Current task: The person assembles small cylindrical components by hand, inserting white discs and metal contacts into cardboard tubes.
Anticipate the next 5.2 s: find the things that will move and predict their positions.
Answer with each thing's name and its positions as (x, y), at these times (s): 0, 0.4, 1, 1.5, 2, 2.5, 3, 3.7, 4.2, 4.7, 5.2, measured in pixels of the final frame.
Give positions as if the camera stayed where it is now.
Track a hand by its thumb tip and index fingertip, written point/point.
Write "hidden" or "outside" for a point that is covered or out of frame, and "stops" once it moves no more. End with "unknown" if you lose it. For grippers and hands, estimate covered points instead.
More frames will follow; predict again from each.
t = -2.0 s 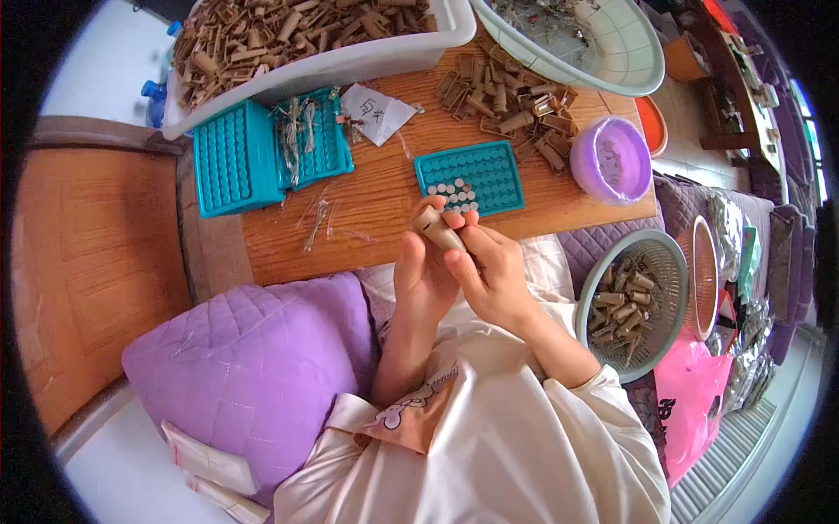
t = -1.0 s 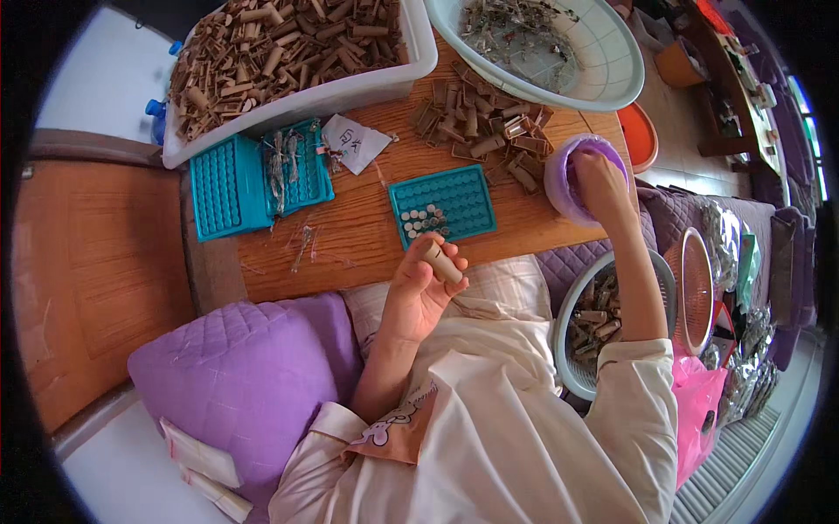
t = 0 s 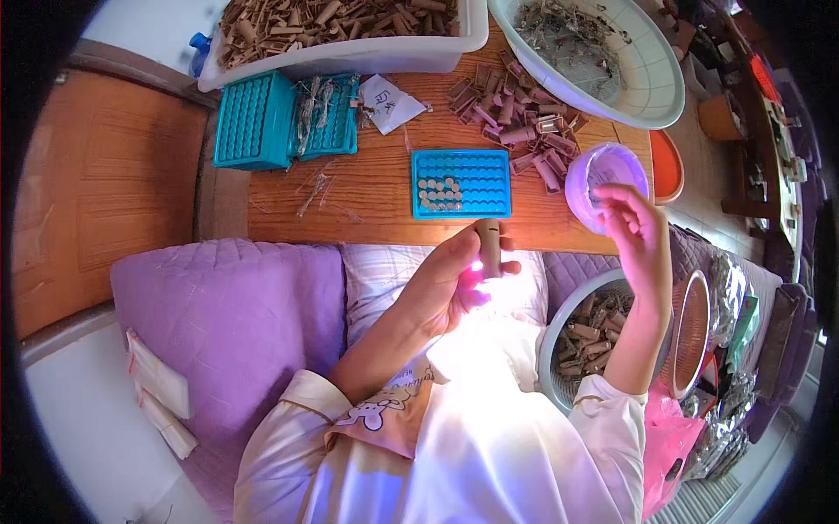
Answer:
brown cork-shaped light tube: (489, 249) (495, 260) (498, 269) (496, 267) (490, 263) (486, 262) (514, 312) hidden hidden hidden hidden
small clear plastic tab: (594, 199) (509, 236) (507, 241) hidden hidden hidden hidden hidden hidden hidden hidden
brown half-tube housing: hidden hidden hidden hidden hidden hidden hidden hidden hidden outside (514, 116)
LED circuit with wire bundle: hidden hidden hidden hidden hidden hidden hidden hidden hidden (606, 43) (579, 31)
left hand: (465, 229)/(498, 228) (471, 235)/(506, 234) (486, 251)/(508, 240) (489, 247)/(504, 240) (478, 244)/(497, 237) (487, 302)/(496, 294) (508, 325)/(514, 345) (365, 5)/(364, 5) (394, 25)/(386, 19) outside (516, 75)/(517, 66)
right hand: (607, 209)/(597, 194) (527, 231)/(520, 221) (534, 243)/(533, 231) (521, 250)/(522, 242) (510, 246)/(511, 238) (547, 265)/(496, 263) (542, 307)/(488, 314) (644, 330)/(646, 306) (593, 76)/(591, 75) (622, 37)/(615, 38) (644, 63)/(622, 40)

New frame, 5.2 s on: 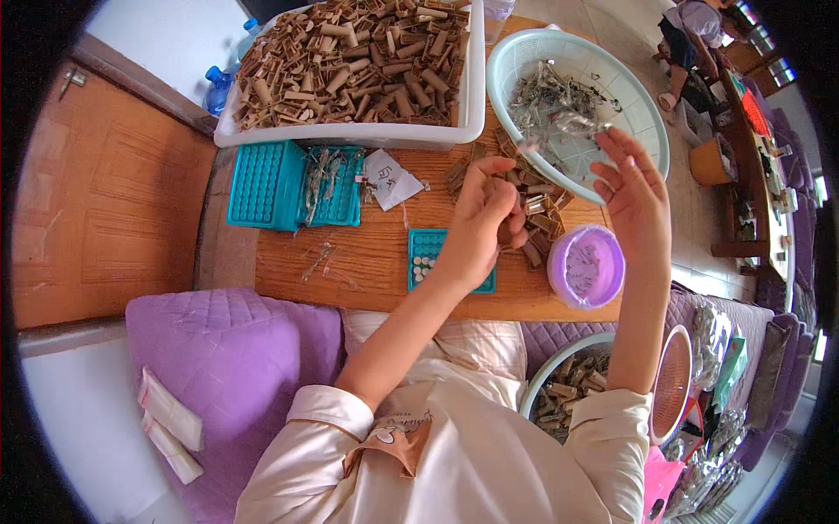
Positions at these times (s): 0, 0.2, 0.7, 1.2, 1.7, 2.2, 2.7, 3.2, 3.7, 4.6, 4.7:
brown half-tube housing: (503, 216) (484, 234) (432, 283) (437, 309) (443, 331) (445, 324) (434, 305) (430, 304) (388, 284) (408, 306) (409, 308)
LED circuit with wire bundle: (572, 126) (553, 172) (480, 270) (504, 302) (459, 337) (449, 331) (433, 302) (429, 300) (388, 281) hidden hidden
left hand: (508, 181)/(511, 165) (484, 213)/(484, 180) (469, 277)/(470, 261) (443, 306)/(436, 259) (457, 357)/(446, 307) (455, 353)/(450, 296) (425, 314)/(426, 270) (419, 307)/(423, 270) (389, 285)/(384, 255) (406, 295)/(413, 273) (407, 296)/(414, 275)
right hand: (628, 158)/(611, 132) (599, 207)/(584, 174) (510, 313)/(506, 276) (507, 312)/(514, 291) (465, 345)/(475, 339) (460, 343)/(464, 332) (461, 329)/(469, 296) (448, 323)/(455, 276) (472, 252)/(474, 237) (422, 298)/(415, 288) (422, 300)/(415, 290)

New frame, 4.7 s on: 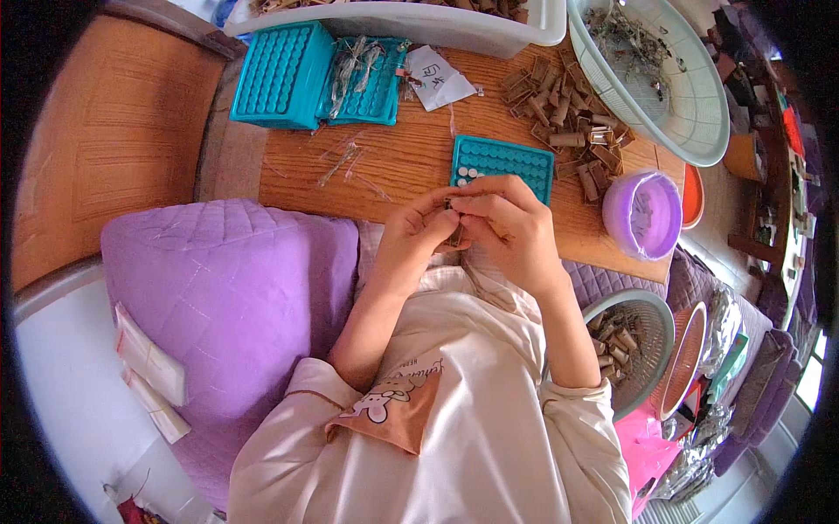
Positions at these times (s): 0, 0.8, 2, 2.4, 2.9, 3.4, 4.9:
brown half-tube housing: (454, 227) (463, 229) (457, 225) (461, 226) (454, 232) (466, 238) (500, 263)
LED circuit with wire bundle: hidden hidden (459, 216) (461, 216) (455, 224) (467, 226) (500, 262)
left hand: (455, 211)/(462, 188) (463, 224)/(473, 201) (458, 221)/(468, 202) (461, 226)/(471, 204) (456, 226)/(469, 218) (468, 232)/(479, 218) (501, 275)/(517, 257)
right hand: (473, 217)/(468, 204) (487, 231)/(485, 218) (496, 182)/(498, 175) (481, 221)/(484, 211) (505, 190)/(507, 169) (489, 232)/(498, 219) (551, 228)/(550, 182)

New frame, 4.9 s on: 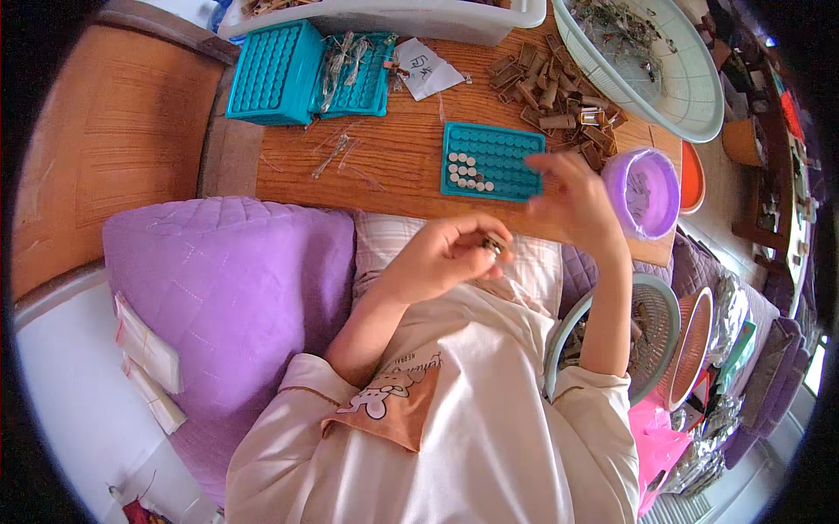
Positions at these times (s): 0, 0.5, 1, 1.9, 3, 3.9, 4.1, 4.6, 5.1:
brown half-tube housing: (492, 245) (469, 212) (465, 200) (462, 196) (368, 177) (393, 178) (399, 176) (410, 181) (445, 198)
LED circuit with wire bundle: (492, 244) (467, 201) (463, 189) hidden hidden hidden hidden hidden hidden
brown half-tube cover: hidden hidden (574, 140) (476, 198) (374, 175) (399, 177) (406, 173) (417, 180) (452, 197)
left hand: (493, 257)/(509, 238) (457, 203)/(473, 177) (451, 195)/(461, 160) (465, 209)/(464, 173) (335, 167)/(376, 148) (372, 168)/(404, 145) (371, 167)/(405, 141) (380, 169)/(420, 148) (419, 178)/(459, 170)
right hand: (544, 210)/(541, 162) (565, 149)/(563, 140) (559, 161)/(569, 122) (476, 218)/(484, 193) (470, 257)/(463, 253) (516, 240)/(507, 223) (589, 200)/(588, 165) (640, 179)/(634, 166) (660, 182)/(658, 175)

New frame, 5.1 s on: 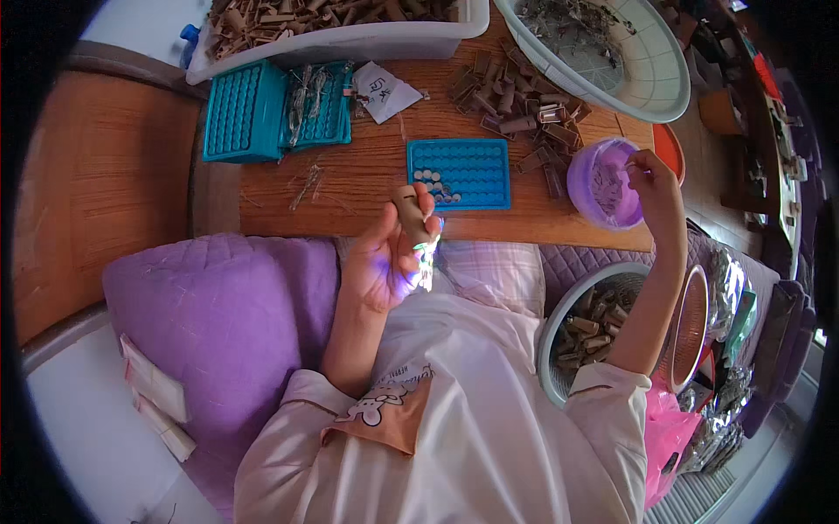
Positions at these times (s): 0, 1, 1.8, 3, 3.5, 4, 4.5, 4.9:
brown half-tube housing: (409, 217) (469, 247) (477, 259) (598, 284) hidden hidden hidden hidden
brown half-tube cover: (416, 216) (474, 246) (482, 259) (599, 286) hidden hidden hidden hidden
small clear plastic tab: (625, 166) (482, 215) (488, 239) hidden hidden hidden hidden hidden
left hand: (382, 203)/(420, 189) (450, 232)/(484, 221) (470, 239)/(491, 223) (457, 227)/(463, 212) (407, 1)/outside (389, 15)/(390, 13) (358, 13)/(363, 8) outside
right hand: (629, 169)/(626, 161) (495, 223)/(495, 217) (498, 237)/(503, 236) (620, 288)/(594, 270) (630, 296)/(632, 276) (636, 90)/(628, 80) (561, 78)/(560, 65) (601, 22)/(598, 20)

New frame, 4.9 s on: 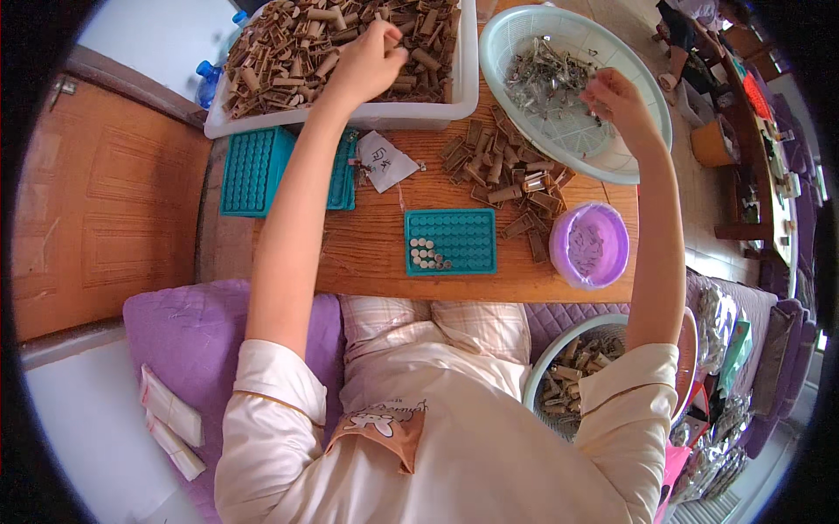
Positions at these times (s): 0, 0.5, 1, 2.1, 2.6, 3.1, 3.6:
brown half-tube housing: (389, 45) (483, 163) (441, 252) hidden (397, 368) (401, 325) (403, 316)
LED circuit with wire bundle: (583, 92) (615, 109) (484, 225) (475, 370) (448, 361) (445, 323) (455, 316)
left hand: (403, 52)/(393, 41) (519, 162)/(517, 161) (492, 246)/(484, 217) (476, 369)/(476, 355) (448, 364)/(440, 365) (443, 335)/(445, 304) (444, 325)/(438, 292)
right hand: (589, 88)/(587, 84) (625, 95)/(621, 90) (570, 186)/(569, 180) (528, 329)/(528, 324) (453, 354)/(451, 329) (452, 335)/(456, 314) (459, 327)/(467, 309)

